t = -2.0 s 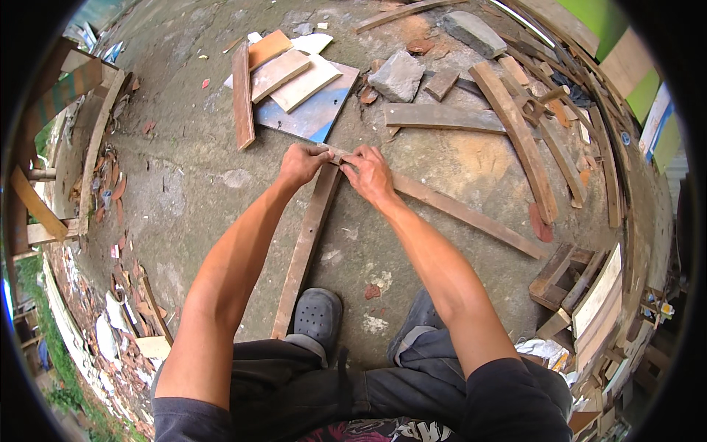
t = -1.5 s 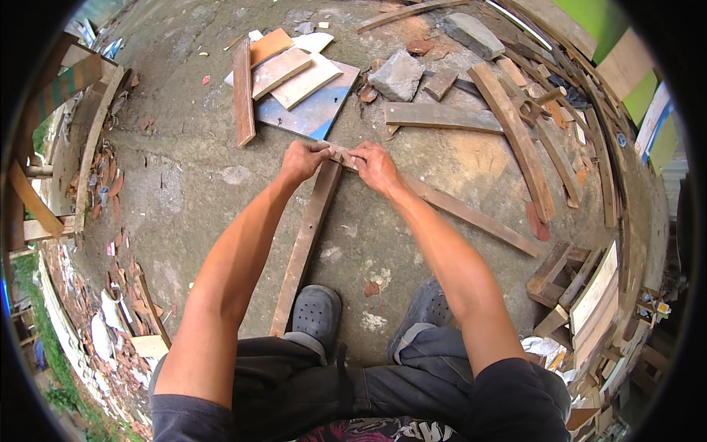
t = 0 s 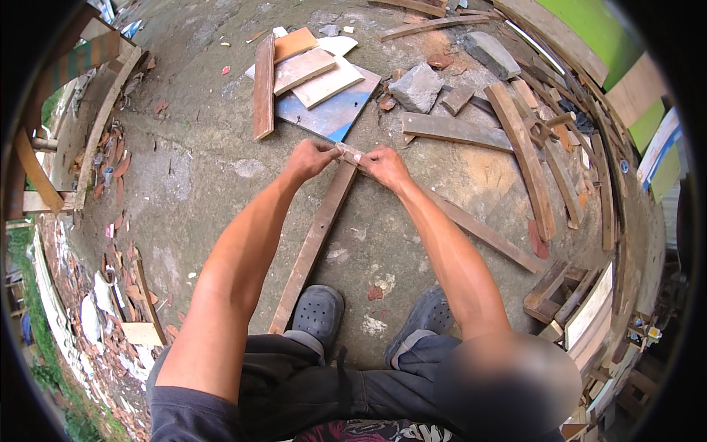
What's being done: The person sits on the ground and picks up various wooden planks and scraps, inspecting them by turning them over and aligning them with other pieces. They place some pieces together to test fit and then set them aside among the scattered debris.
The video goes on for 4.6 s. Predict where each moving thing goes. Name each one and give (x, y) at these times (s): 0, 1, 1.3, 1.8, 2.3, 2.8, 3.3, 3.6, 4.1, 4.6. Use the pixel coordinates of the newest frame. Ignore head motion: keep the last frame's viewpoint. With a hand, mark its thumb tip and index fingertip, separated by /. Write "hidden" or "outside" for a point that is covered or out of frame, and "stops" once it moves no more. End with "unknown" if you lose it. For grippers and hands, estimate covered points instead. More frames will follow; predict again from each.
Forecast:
long brown wooden plank: (442, 204) (444, 204) (444, 204) (441, 203) (451, 209) (453, 195) (452, 198) (454, 205) (433, 197) (413, 189)
small pale wood block: (351, 156) (358, 153) (366, 149) (364, 148) (383, 154) (400, 159) (398, 161) (403, 168) (396, 154) (352, 148)
left hand: (342, 152)/(333, 153) (336, 184)/(321, 154) (340, 183)/(325, 150) (341, 184)/(323, 146) (339, 191)/(320, 147) (337, 192)/(321, 147) (335, 191)/(320, 147) (337, 190)/(321, 147) (338, 190)/(323, 153) (338, 195)/(324, 151)
right hand: (356, 159)/(363, 161) (367, 151)/(370, 154) (375, 148)/(378, 149) (370, 150)/(363, 138) (382, 182)/(389, 162) (396, 160)/(401, 143) (385, 182)/(400, 154) (396, 181)/(403, 158) (394, 160)/(395, 147) (356, 148)/(354, 135)

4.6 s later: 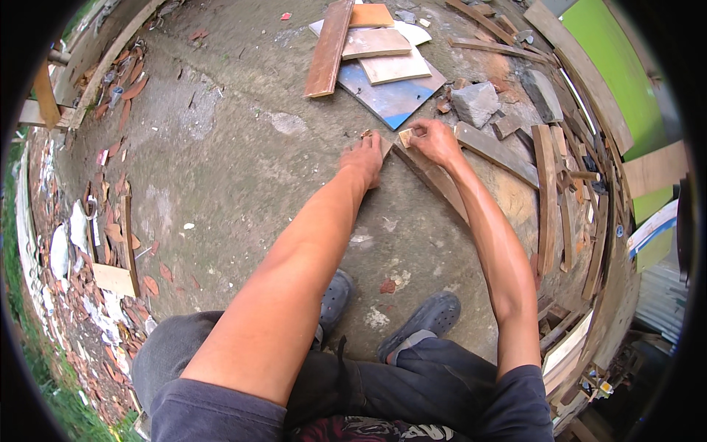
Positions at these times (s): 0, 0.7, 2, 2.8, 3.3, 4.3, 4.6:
left hand: (376, 180)/(373, 132) (380, 181)/(377, 132) (378, 182)/(375, 131) (378, 181)/(375, 131) (378, 182)/(374, 131) (403, 134)/(396, 131) (404, 138)/(397, 134)

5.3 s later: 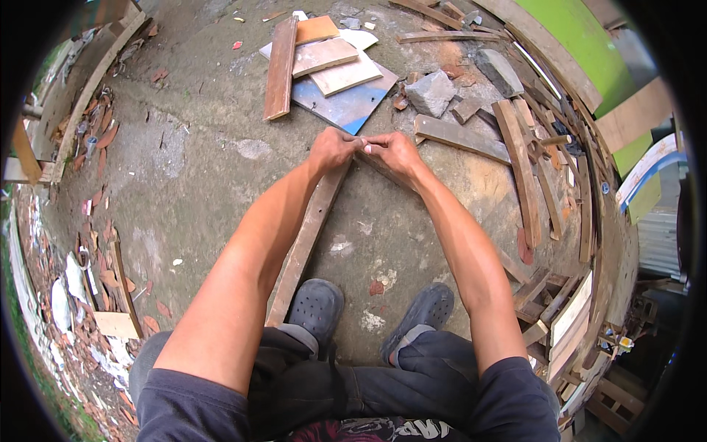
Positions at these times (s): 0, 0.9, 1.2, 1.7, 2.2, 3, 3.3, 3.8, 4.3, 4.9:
long brown wooden plank: (418, 189) (457, 214) (454, 214) (449, 212) (445, 210) (448, 211) (448, 209) (444, 208) stops
right hand: (366, 149)/(365, 140) (365, 146)/(364, 142) (366, 146)/(364, 142) (359, 162)/(370, 146) (357, 160)/(365, 151) (386, 157)/(385, 152) (414, 222)/(417, 223) (410, 232)/(411, 231) (380, 155)/(382, 159) (373, 159)/(376, 163)

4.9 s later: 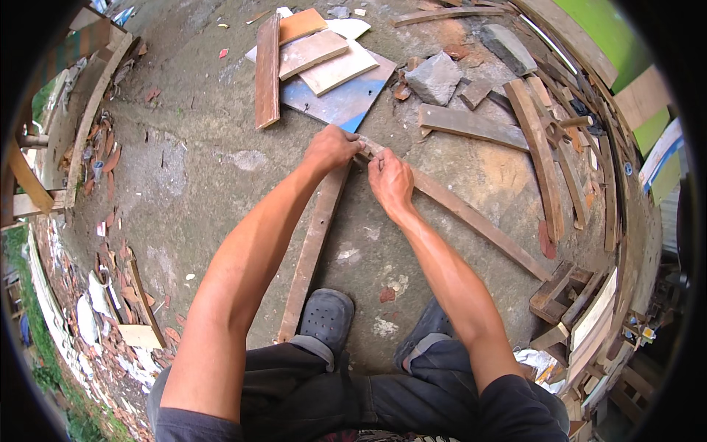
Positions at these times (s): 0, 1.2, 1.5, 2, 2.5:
right hand: (376, 159)/(380, 163) (365, 185)/(365, 188) (381, 160)/(382, 162) (377, 158)/(378, 163) (368, 166)/(369, 174)

